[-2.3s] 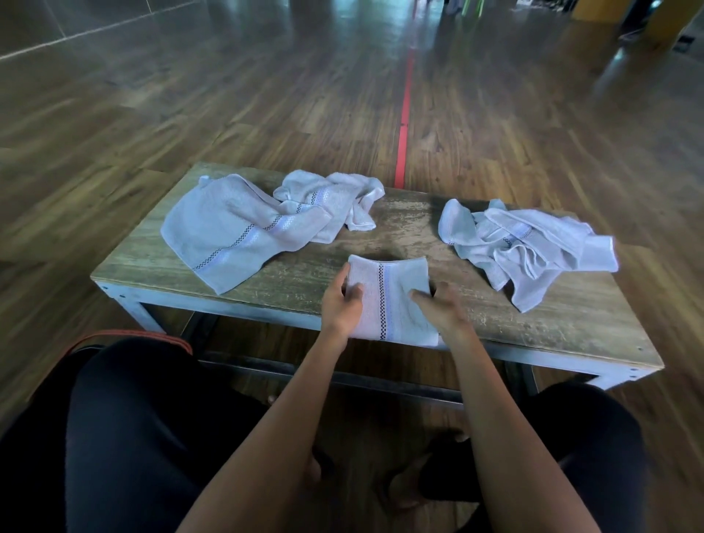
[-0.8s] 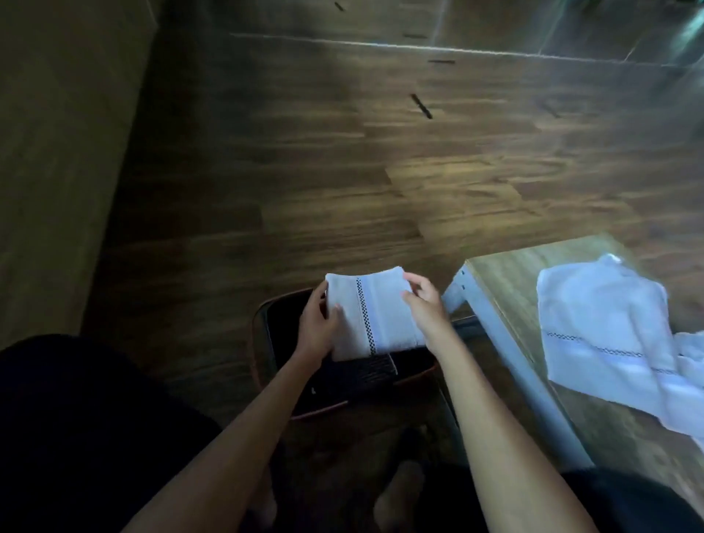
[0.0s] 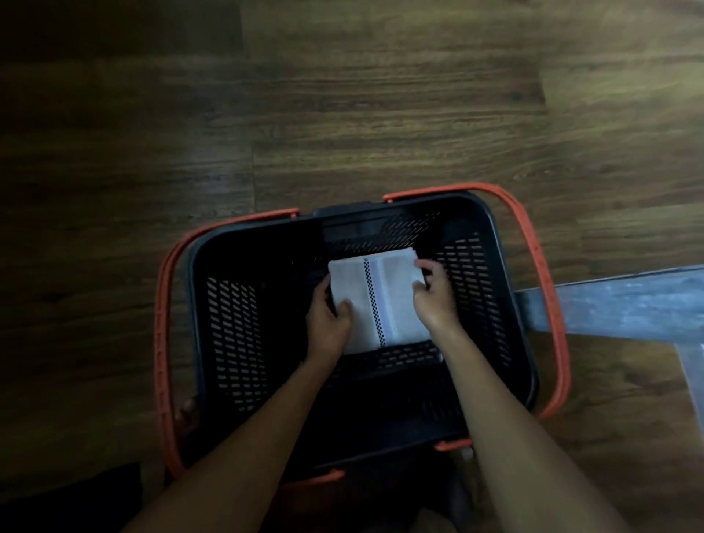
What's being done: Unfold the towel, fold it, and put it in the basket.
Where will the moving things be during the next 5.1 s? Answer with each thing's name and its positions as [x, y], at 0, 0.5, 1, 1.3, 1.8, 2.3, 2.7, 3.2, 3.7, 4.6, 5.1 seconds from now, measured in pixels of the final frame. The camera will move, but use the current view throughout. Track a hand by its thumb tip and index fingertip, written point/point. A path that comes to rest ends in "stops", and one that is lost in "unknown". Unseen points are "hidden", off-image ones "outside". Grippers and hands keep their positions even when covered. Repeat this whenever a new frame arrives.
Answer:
left hand: [347, 300]/[333, 276] [364, 311]/[345, 271] [364, 311]/[339, 274] [360, 298]/[344, 271] unknown
right hand: [419, 282]/[414, 263] [396, 291]/[408, 261] [383, 289]/[411, 264] [433, 302]/[441, 286] unknown

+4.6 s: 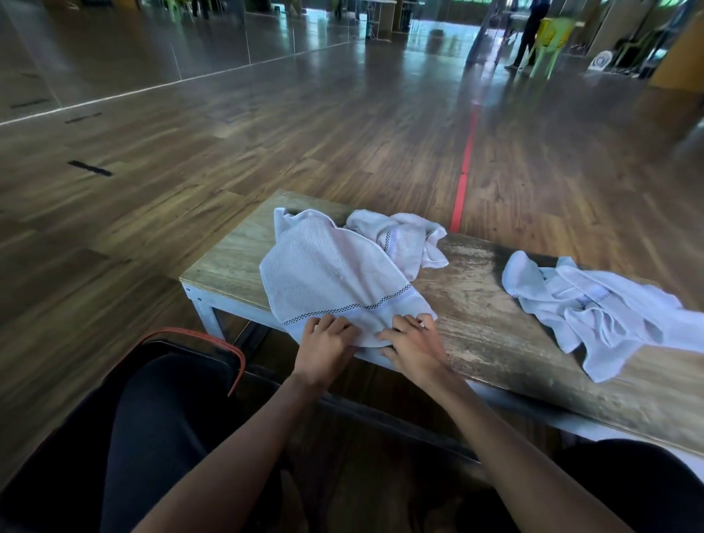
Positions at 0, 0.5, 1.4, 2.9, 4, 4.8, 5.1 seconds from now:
white towel with checkered stripe: [336, 284] [325, 266] [330, 271] [533, 94] [534, 150] [539, 173] [494, 244]
left hand: [349, 353]/[350, 345] [340, 307]/[341, 308] [306, 281]/[307, 277] outside outside outside outside
right hand: [384, 369]/[382, 352] [409, 324]/[405, 328] [421, 282]/[415, 280] outside outside outside outside

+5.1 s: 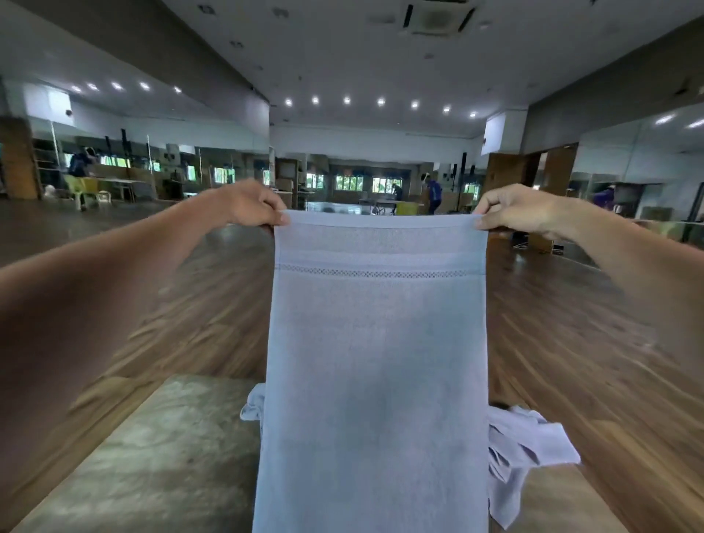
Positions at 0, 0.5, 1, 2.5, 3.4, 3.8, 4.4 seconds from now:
white towel with checkered stripe: [376, 407] [367, 418] [364, 502] [364, 501] [375, 412] [380, 361] [369, 502]
left hand: [286, 222]/[288, 225] [292, 258]/[295, 257] outside outside [278, 318]/[286, 319] [272, 298]/[275, 299] [273, 401]/[276, 400]
right hand: [477, 226]/[476, 227] [451, 265]/[450, 267] outside outside [488, 333]/[474, 337] [500, 311]/[492, 317] [463, 401]/[459, 404]

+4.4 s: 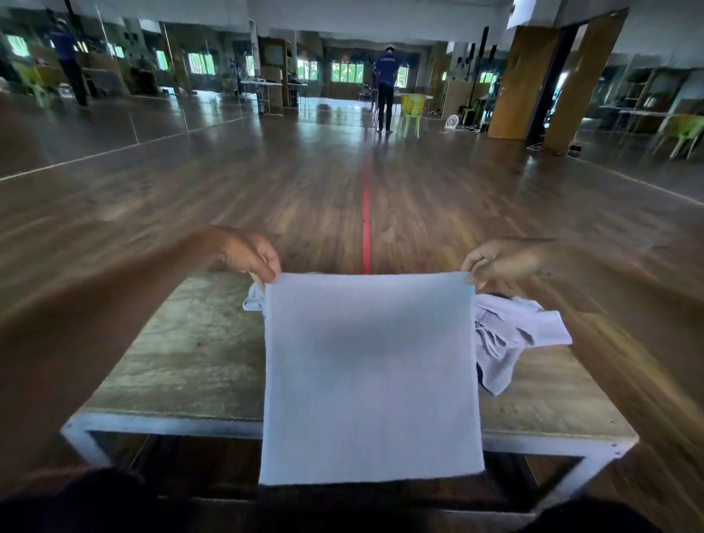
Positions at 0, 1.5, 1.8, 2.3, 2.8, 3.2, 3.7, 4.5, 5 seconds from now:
white towel with checkered stripe: [372, 374] [370, 397] [370, 398] [371, 391] [372, 319] [367, 406] [369, 400] [360, 389] [360, 389]
left hand: [271, 286]/[274, 285] [281, 423]/[280, 420] [277, 424]/[279, 422] [278, 390]/[280, 383] [273, 289]/[280, 281] [272, 376]/[274, 370] [290, 362]/[289, 369] [351, 382]/[347, 372] [304, 365]/[298, 357]
right hand: [472, 284]/[468, 287] [468, 430]/[465, 429] [478, 437]/[463, 426] [474, 407]/[465, 396] [487, 308]/[481, 304] [475, 379]/[469, 372] [444, 355]/[441, 356] [381, 378]/[380, 370] [422, 369]/[430, 364]

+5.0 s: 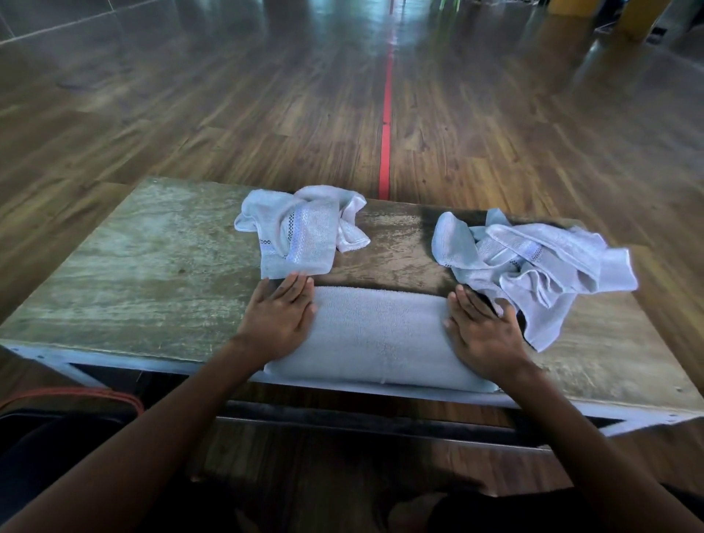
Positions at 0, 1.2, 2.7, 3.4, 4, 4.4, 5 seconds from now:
white towel with checkered stripe: [381, 336] [381, 336] [381, 336] [381, 336] [342, 329] [330, 329] [325, 334]
left hand: [307, 305]/[301, 292] [262, 351]/[249, 335] [257, 358]/[249, 359] [480, 401]/[474, 384] [360, 347]/[353, 343] [265, 353]/[268, 353] [258, 356]/[255, 364]
right hand: [451, 316]/[459, 308] [422, 329]/[424, 311] [325, 274]/[321, 277] [470, 318]/[464, 303] [384, 255]/[383, 258] [304, 276]/[300, 269] [289, 280]/[286, 279]

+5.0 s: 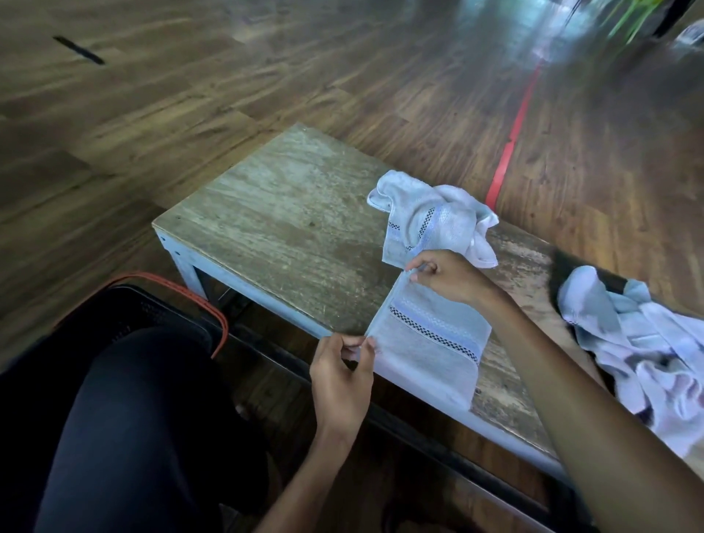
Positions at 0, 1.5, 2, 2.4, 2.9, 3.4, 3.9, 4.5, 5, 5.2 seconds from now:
white towel with checkered stripe: [427, 341] [467, 376] [481, 359] stops
left hand: [373, 338]/[368, 345] [429, 308]/[432, 314] [454, 289]/[452, 295] [441, 372]/[440, 378] [470, 401]/[464, 387] [465, 403]/[459, 395] [456, 407]/[451, 398] [533, 369]/[530, 330] [527, 364]/[523, 327] [528, 361]/[523, 324]
right hand: [411, 274]/[407, 271] [517, 349]/[514, 339] [538, 328]/[538, 326] [466, 342]/[503, 313] [468, 342]/[499, 311] [471, 335]/[499, 312] [471, 333]/[501, 311] [546, 411]/[542, 409] [525, 402]/[521, 425] [525, 404]/[525, 431]

